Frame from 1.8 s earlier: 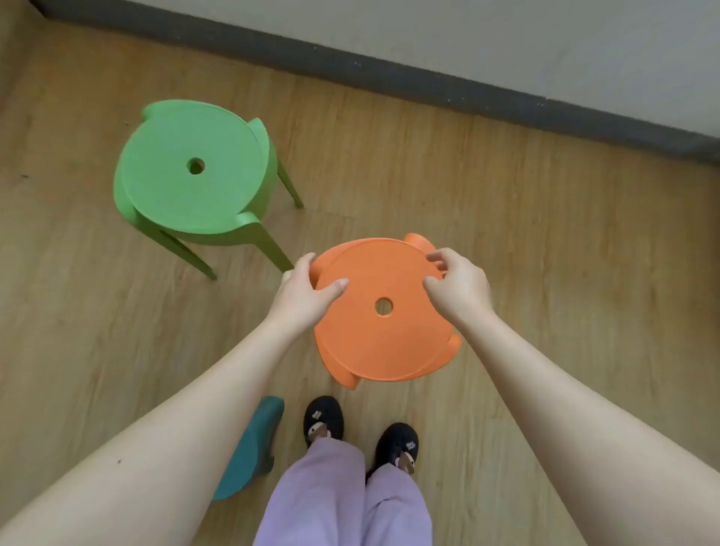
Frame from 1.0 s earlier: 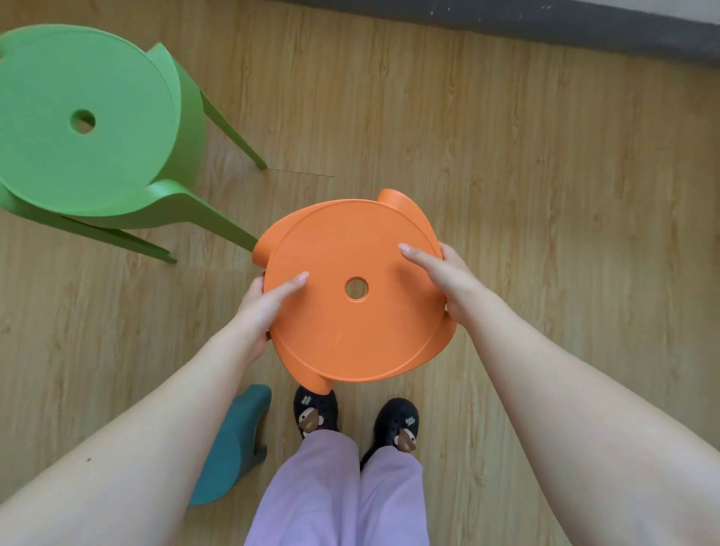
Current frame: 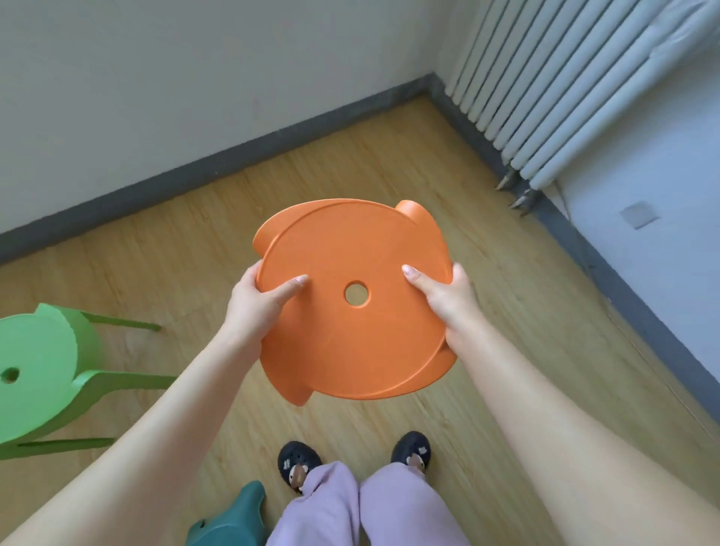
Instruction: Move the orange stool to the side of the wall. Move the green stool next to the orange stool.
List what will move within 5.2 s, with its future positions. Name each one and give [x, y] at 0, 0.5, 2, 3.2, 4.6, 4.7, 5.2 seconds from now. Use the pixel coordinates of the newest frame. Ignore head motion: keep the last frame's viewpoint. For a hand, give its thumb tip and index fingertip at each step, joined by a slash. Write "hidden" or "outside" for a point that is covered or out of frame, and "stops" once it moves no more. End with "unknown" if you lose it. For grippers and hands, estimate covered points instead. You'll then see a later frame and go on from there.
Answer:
orange plastic stool: [356, 297] [651, 359] outside outside outside outside hidden
left hand: [305, 273]/[277, 258] [611, 301]/[554, 266] outside outside outside outside outside
right hand: [402, 263]/[431, 259] [717, 339]/[710, 346] outside outside outside outside outside

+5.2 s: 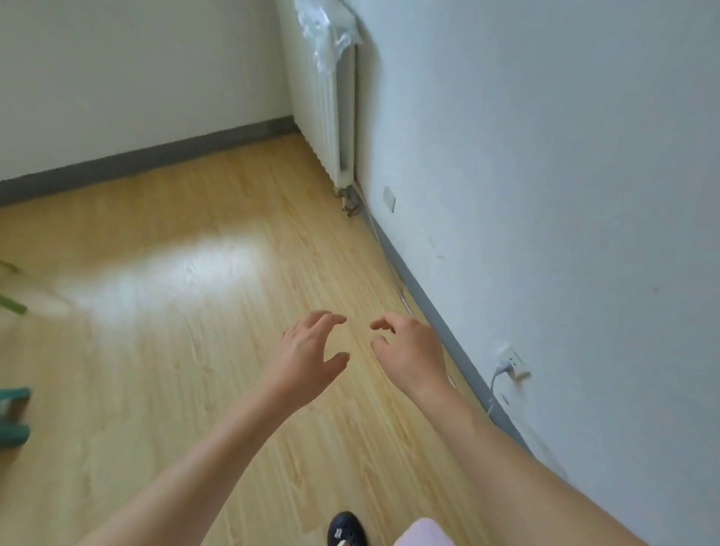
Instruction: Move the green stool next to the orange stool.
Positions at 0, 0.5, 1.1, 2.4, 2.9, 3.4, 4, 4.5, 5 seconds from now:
green plastic stool: [10, 302] [10, 302] [10, 302] [10, 302] [10, 302] [10, 302] outside outside outside
left hand: [350, 351]/[345, 315] [154, 267]/[142, 246] outside outside outside outside outside outside outside
right hand: [378, 332]/[370, 322] [175, 241]/[170, 240] outside outside outside outside outside outside outside

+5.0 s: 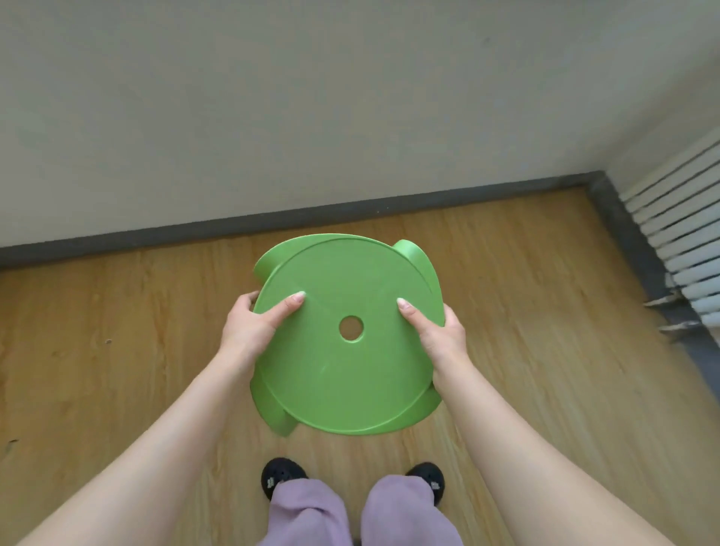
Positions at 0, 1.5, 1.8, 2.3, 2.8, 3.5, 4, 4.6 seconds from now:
green plastic stool: [350, 332] outside outside outside outside outside outside outside
left hand: [302, 293]/[266, 290] outside outside outside outside outside outside outside
right hand: [397, 303]/[417, 299] outside outside outside outside outside outside outside

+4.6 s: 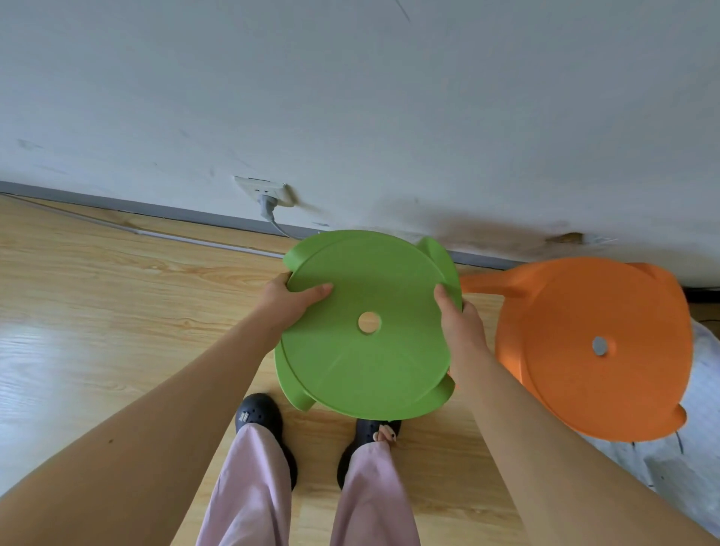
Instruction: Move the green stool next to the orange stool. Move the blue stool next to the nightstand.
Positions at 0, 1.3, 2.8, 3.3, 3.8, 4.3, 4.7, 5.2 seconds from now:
green plastic stool: [369, 324] outside hidden hidden hidden hidden hidden hidden
left hand: [333, 284]/[309, 278] outside unknown
right hand: [435, 283]/[440, 295] outside unknown

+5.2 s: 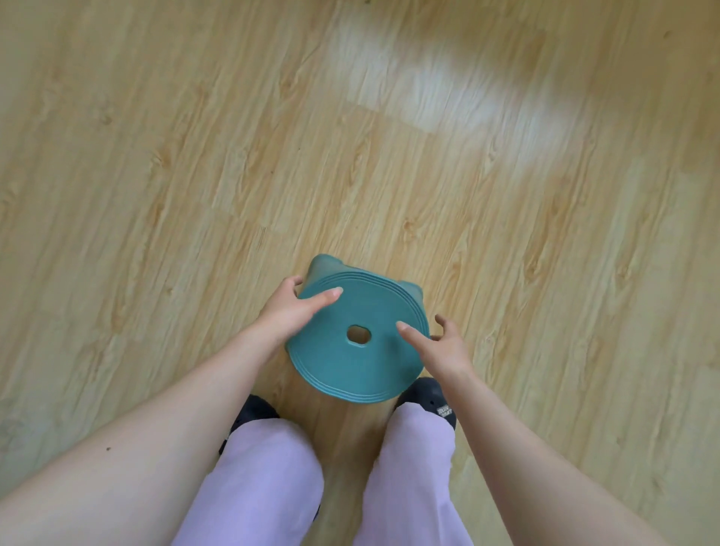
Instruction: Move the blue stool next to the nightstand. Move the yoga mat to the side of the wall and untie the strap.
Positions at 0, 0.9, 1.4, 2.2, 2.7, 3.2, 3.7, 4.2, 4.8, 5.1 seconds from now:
small teal-blue stool: [359, 334] [226, 262] hidden hidden outside outside outside hidden hidden hidden
left hand: [340, 288]/[303, 276] [52, 152]/[64, 174] unknown
right hand: [397, 323]/[435, 314] [261, 198]/[337, 165] unknown

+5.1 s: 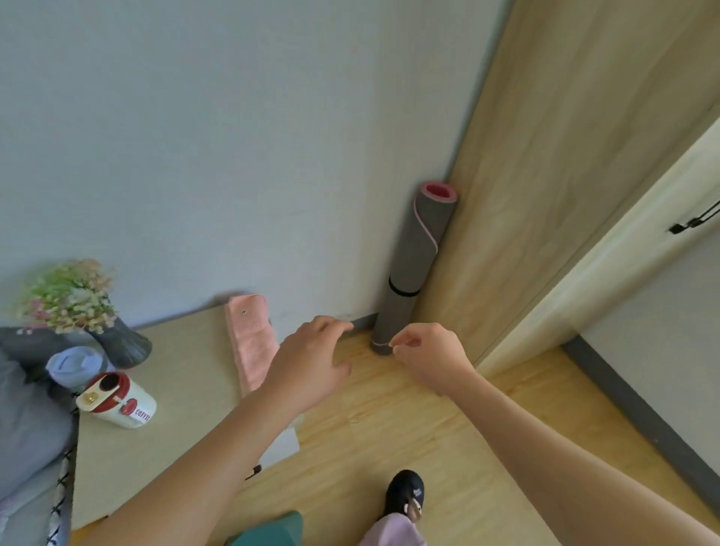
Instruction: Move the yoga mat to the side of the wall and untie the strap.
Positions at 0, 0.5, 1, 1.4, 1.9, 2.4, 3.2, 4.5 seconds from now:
rolled gray and pink yoga mat: [413, 267] [413, 267] [413, 267] [413, 275] [400, 282] [407, 294] [507, 414] outside
left hand: [353, 357]/[354, 319] [432, 242]/[431, 219] [433, 207]/[438, 184] [432, 209]/[443, 188] [429, 223]/[421, 222] [436, 228]/[432, 221] [601, 373]/[594, 364] outside
right hand: [399, 344]/[389, 343] [461, 235]/[451, 235] [463, 209]/[453, 205] [453, 203]/[447, 197] [456, 224]/[446, 221] [471, 234]/[459, 233] [647, 339]/[627, 372] unknown

